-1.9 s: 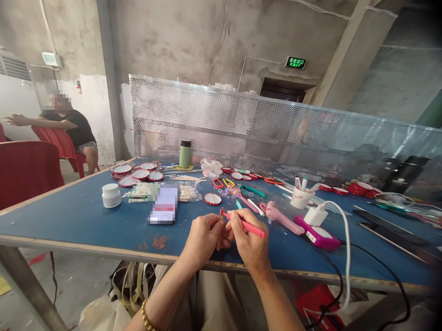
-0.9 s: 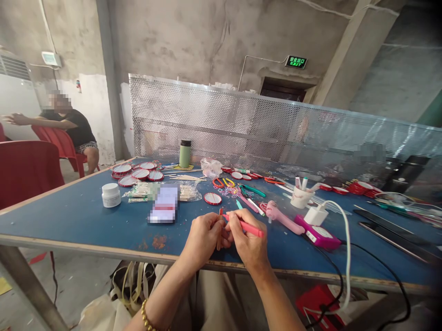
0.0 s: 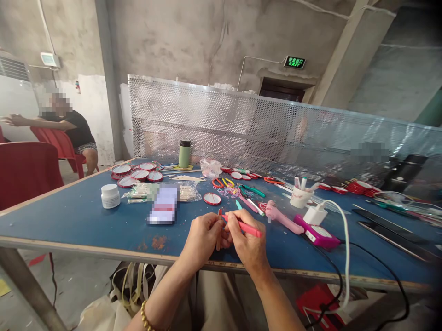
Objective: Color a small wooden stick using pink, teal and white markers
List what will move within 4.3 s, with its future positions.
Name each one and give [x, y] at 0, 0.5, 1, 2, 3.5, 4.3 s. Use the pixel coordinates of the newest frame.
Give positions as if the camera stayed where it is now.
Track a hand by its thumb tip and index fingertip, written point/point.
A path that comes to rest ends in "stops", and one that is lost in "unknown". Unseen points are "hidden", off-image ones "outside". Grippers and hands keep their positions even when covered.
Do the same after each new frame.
pink marker: [244, 226] [244, 226] [244, 226] [248, 226] [257, 220] [259, 219]
left hand: [226, 219]/[225, 233] [225, 222]/[225, 235] [225, 220]/[225, 235] [227, 220]/[228, 232] [229, 219]/[223, 220] [232, 223]/[226, 228]
right hand: [231, 213]/[228, 224] [230, 213]/[227, 224] [230, 214]/[228, 225] [235, 212]/[230, 219] [246, 206]/[238, 213] [246, 209]/[239, 209]

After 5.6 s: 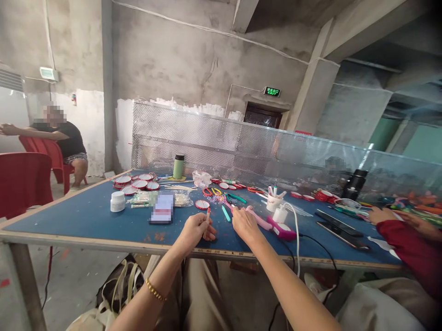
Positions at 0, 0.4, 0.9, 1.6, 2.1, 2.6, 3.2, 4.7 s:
teal marker: [226, 213] [226, 213] [221, 213] [214, 212] [223, 204] [231, 215] [228, 218] [225, 219]
right hand: [237, 214]/[235, 214] [232, 210]/[231, 211] [221, 213]/[218, 210] [221, 206]/[212, 205] [221, 204]/[221, 200] [223, 208]/[220, 207] [217, 211]/[215, 213] [215, 212]/[213, 218]

